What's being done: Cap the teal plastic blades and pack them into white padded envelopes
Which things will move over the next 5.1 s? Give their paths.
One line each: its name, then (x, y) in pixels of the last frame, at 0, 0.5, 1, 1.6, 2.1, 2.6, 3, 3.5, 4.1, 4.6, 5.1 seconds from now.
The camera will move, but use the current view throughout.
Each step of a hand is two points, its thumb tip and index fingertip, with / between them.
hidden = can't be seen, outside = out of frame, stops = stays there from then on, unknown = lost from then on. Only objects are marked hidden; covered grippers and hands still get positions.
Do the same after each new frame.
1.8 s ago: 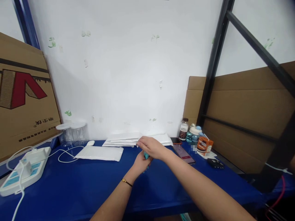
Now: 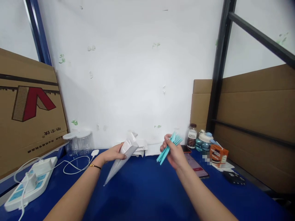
bunch of teal plastic blades: (169, 148) (159, 134) (148, 139) hidden hidden hidden hidden hidden hidden hidden hidden
white padded envelope: (121, 158) (144, 167) (148, 185) (144, 181) (141, 176) (166, 135) (161, 144) (163, 144) stops
white padded envelope: (126, 146) (126, 146) (126, 146) (126, 146) (126, 146) (126, 146) (126, 146) (124, 144) (134, 153) (147, 145) (127, 152)
left hand: (126, 159)/(132, 147) (145, 170)/(153, 155) (145, 171)/(154, 160) (139, 163)/(155, 157) (148, 168)/(156, 169) (142, 155)/(149, 160) (141, 155)/(147, 159) (137, 154)/(141, 155) (130, 145)/(135, 142) (147, 139)/(146, 135) (122, 145)/(123, 142)
right hand: (167, 137)/(167, 138) (156, 122)/(156, 124) (140, 141)/(141, 138) (150, 147)/(152, 147) (164, 157)/(160, 148) (176, 136)/(176, 138) (170, 140)/(172, 140) (142, 144)/(140, 144) (155, 156)/(149, 157) (159, 154)/(157, 157) (163, 152)/(164, 160)

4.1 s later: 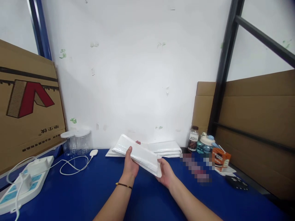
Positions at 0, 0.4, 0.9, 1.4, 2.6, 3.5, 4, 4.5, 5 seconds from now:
white padded envelope: (137, 155) (151, 147) (130, 154) (102, 172) (137, 150) (134, 158) (132, 159) (104, 172) (103, 171)
bunch of teal plastic blades: hidden (165, 169) (162, 163) (159, 170) (158, 176) stops
teal plastic blade: hidden hidden hidden hidden hidden hidden hidden (149, 165) (156, 161)
left hand: (132, 147)/(137, 143) (150, 141)/(148, 137) (124, 147)/(125, 143) (101, 164)/(89, 165) (124, 149)/(122, 148) (124, 160)/(123, 155) (122, 161)/(121, 157) (94, 168)/(84, 166) (151, 162)/(151, 166)
right hand: (157, 159)/(151, 159) (161, 157)/(158, 159) (165, 155)/(165, 162) (165, 157)/(165, 166) (159, 163)/(160, 165) (153, 166)/(152, 164) (149, 175)/(150, 172) (160, 163)/(159, 164) (162, 160)/(163, 161)

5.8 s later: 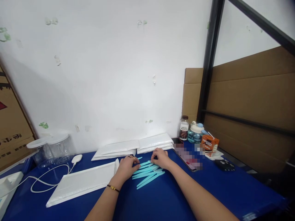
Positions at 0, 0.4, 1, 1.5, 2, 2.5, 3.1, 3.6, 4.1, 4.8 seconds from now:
teal plastic blade: (145, 163) (144, 161) (144, 166) (138, 159) hidden hidden hidden hidden hidden hidden
teal plastic blade: hidden hidden hidden hidden hidden hidden hidden (145, 170) (144, 169) (135, 163)
left hand: (138, 165)/(138, 164) (134, 162)/(134, 164) (138, 165)/(138, 167) (132, 159)/(132, 160) (142, 169)/(142, 171) (136, 161)/(136, 164) (141, 170)/(141, 171) (132, 161)/(133, 164) (141, 172)/(141, 170) (136, 165)/(136, 163)
right hand: (151, 161)/(152, 161) (153, 161)/(155, 161) (150, 168)/(151, 165) (158, 156)/(159, 157) (155, 170)/(155, 168) (156, 160)/(157, 163) (157, 167)/(157, 168) (159, 158)/(160, 161) (154, 170)/(155, 169) (158, 169)/(159, 167)

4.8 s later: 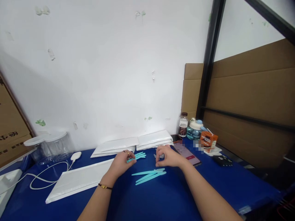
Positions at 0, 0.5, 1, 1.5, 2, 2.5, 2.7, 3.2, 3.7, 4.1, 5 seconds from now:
teal plastic blade: hidden (151, 176) (151, 176) (151, 176) (149, 177) (147, 167) (143, 162) (141, 153) (142, 155) (143, 156) (145, 175)
teal plastic blade: hidden (147, 173) (148, 172) (145, 163) (140, 164) stops
clear plastic blade cap: hidden hidden hidden hidden hidden hidden hidden (161, 162) (155, 149) (152, 152) (157, 173)
left hand: (135, 162)/(135, 160) (137, 163)/(137, 166) (138, 161)/(138, 160) (138, 163)/(138, 164) (137, 163)/(137, 161) (144, 167)/(145, 169) (138, 162)/(138, 164) (139, 156)/(139, 157) (141, 156)/(140, 163) (141, 157)/(141, 163) (133, 164)/(136, 162)
right hand: (157, 165)/(158, 163) (156, 162)/(157, 163) (159, 168)/(158, 165) (155, 163)/(156, 163) (161, 174)/(160, 169) (156, 168)/(156, 168) (160, 160)/(160, 161) (166, 167)/(163, 166) (157, 149)/(155, 150) (154, 152)/(153, 152) (164, 158)/(161, 158)

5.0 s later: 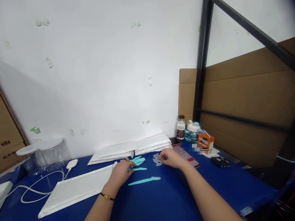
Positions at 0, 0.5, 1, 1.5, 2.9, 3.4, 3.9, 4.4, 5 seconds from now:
teal plastic blade: (137, 169) (139, 167) (140, 163) (142, 165) (145, 182) stops
teal plastic blade: hidden hidden hidden hidden (139, 167) (143, 170) (144, 174) (143, 177) (143, 177)
clear plastic blade cap: (160, 158) (154, 160) (151, 157) (152, 159) (157, 183) stops
clear plastic blade cap: hidden hidden hidden hidden (151, 165) (150, 167) (153, 169) (152, 172) (152, 172)
clear plastic blade cap: hidden hidden hidden hidden hidden hidden hidden (162, 163) (151, 166)
left hand: (132, 170)/(135, 167) (135, 165)/(134, 169) (138, 162)/(137, 167) (139, 163)/(139, 168) (135, 167)/(135, 170) (137, 171)/(139, 172) (141, 171)/(141, 171) (134, 169)/(134, 168) (138, 171)/(139, 171)
right hand: (163, 162)/(160, 162) (156, 161)/(156, 161) (153, 157)/(152, 155) (154, 158)/(153, 156) (156, 165)/(155, 165) (155, 168)/(153, 168) (158, 163)/(155, 163) (166, 165)/(165, 164) (156, 167)/(154, 167)

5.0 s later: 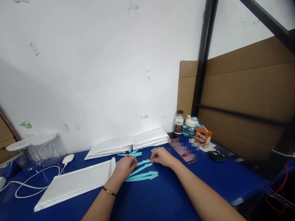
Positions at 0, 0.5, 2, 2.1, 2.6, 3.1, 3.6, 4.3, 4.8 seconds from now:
teal plastic blade: (140, 163) (140, 167) (138, 169) (138, 169) (138, 169) (138, 169) (138, 169) hidden hidden
teal plastic blade: hidden hidden (139, 154) (139, 155) (140, 167) stops
teal plastic blade: hidden hidden hidden hidden hidden (133, 156) (138, 151) (139, 155) (140, 170)
clear plastic blade cap: hidden hidden (149, 149) (147, 152) (151, 166) stops
clear plastic blade cap: hidden hidden hidden hidden hidden (158, 151) (152, 146) (147, 152) (152, 163)
left hand: (136, 165)/(136, 166) (136, 163)/(138, 164) (133, 156)/(134, 159) (134, 157)/(135, 160) (129, 158)/(131, 155) (131, 155)/(131, 157) (135, 152)/(135, 155) (138, 155)/(139, 158) (126, 160)/(124, 159)
right hand: (153, 162)/(151, 161) (153, 160)/(152, 160) (151, 148)/(149, 148) (150, 151)/(148, 150) (163, 147)/(160, 147) (162, 154)/(160, 154) (153, 151)/(152, 146) (148, 150)/(149, 153) (152, 153)/(154, 156)

